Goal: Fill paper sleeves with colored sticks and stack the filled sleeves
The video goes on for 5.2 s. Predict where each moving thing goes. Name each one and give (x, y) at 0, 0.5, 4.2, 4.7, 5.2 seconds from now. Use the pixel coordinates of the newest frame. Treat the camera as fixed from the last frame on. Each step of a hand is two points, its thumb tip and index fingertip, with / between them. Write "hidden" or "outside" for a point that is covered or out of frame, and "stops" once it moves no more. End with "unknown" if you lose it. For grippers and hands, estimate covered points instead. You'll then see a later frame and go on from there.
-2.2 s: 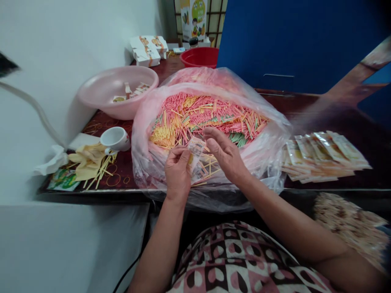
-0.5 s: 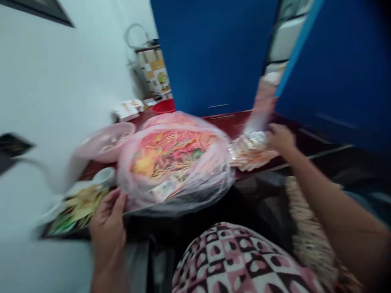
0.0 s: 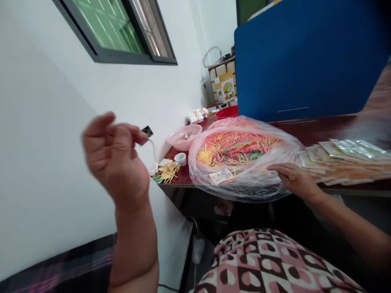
left hand: (124, 131)/(111, 124) (278, 183)/(282, 185) unknown
right hand: (275, 172)/(264, 169) (274, 195)/(261, 197) (308, 234)/(292, 226) (306, 233)/(290, 225) (295, 224)/(280, 218)

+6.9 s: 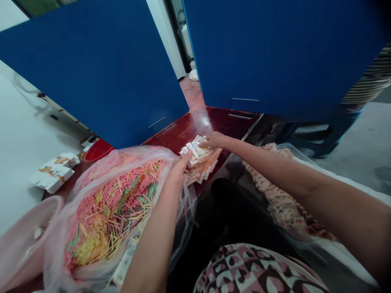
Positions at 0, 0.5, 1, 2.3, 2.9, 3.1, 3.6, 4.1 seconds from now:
bunch of filled paper sleeves: (198, 151) (196, 155) (199, 162) (195, 165) (164, 206) (161, 206) (158, 208) (156, 204)
left hand: (193, 148)/(190, 158) (195, 159)/(189, 158) (206, 171)/(194, 159) (194, 177)/(172, 158) (167, 218)/(158, 203) (163, 218)/(158, 205) (159, 215)/(156, 205) (148, 219)/(146, 210)
right hand: (199, 145)/(207, 146) (196, 152)/(197, 149) (203, 168)/(201, 159) (192, 175)/(192, 160) (166, 214)/(163, 199) (165, 213)/(164, 200) (164, 205)/(164, 198) (165, 191)/(167, 182)

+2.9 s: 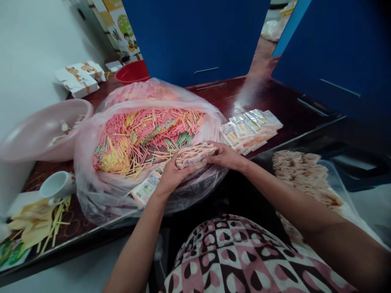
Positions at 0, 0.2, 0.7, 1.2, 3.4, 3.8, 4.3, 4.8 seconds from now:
bunch of filled paper sleeves: (195, 155) (193, 155) (189, 155) (189, 150) (216, 162) (261, 184) (274, 185) (301, 184)
left hand: (198, 167)/(189, 150) (196, 165)/(189, 152) (192, 161)/(188, 151) (180, 159)/(177, 151) (228, 179)/(225, 164) (266, 201)/(260, 186) (274, 196)/(268, 168) (277, 191)/(271, 166)
right hand: (201, 163)/(195, 149) (200, 162)/(196, 151) (200, 154)/(196, 149) (207, 141)/(205, 134) (230, 180)/(221, 145) (265, 200)/(259, 171) (277, 195)/(273, 175) (303, 189)/(294, 174)

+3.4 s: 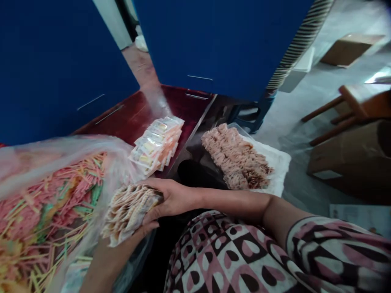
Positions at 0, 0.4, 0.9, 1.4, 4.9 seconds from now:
bunch of filled paper sleeves: (129, 212) (195, 186) (207, 176) (219, 163) hidden
left hand: (158, 212)/(152, 196) (205, 197)/(198, 184) (211, 184)/(198, 164) (212, 178)/(200, 159) (145, 160)/(143, 160)
right hand: (139, 232)/(123, 193) (199, 202)/(188, 175) (208, 186)/(202, 168) (220, 168)/(214, 156) (155, 134)/(161, 133)

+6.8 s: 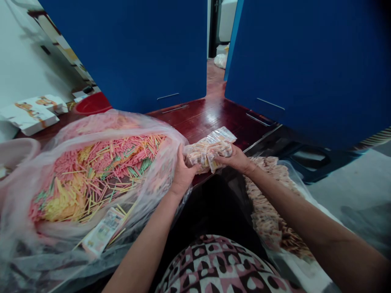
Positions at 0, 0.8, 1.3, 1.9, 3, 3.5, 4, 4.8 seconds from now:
bunch of filled paper sleeves: (207, 154) (210, 158) (205, 154) (176, 130) hidden (114, 150) (148, 183) (151, 190)
left hand: (201, 164)/(188, 145) (208, 165)/(203, 156) (191, 157)/(186, 150) (163, 133)/(164, 128) unknown
right hand: (213, 159)/(214, 147) (214, 159)/(213, 152) (220, 151)/(223, 145) (165, 141)/(171, 126) unknown

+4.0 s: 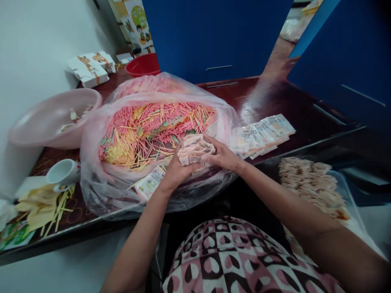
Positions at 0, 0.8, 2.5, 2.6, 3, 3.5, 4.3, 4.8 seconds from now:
right hand: (199, 157)/(194, 135) (207, 141)/(195, 143) (195, 172)/(191, 131) (195, 173)/(190, 131) (192, 168)/(188, 145) (191, 167)/(188, 145) (194, 173)/(190, 150) (192, 166)/(189, 137)

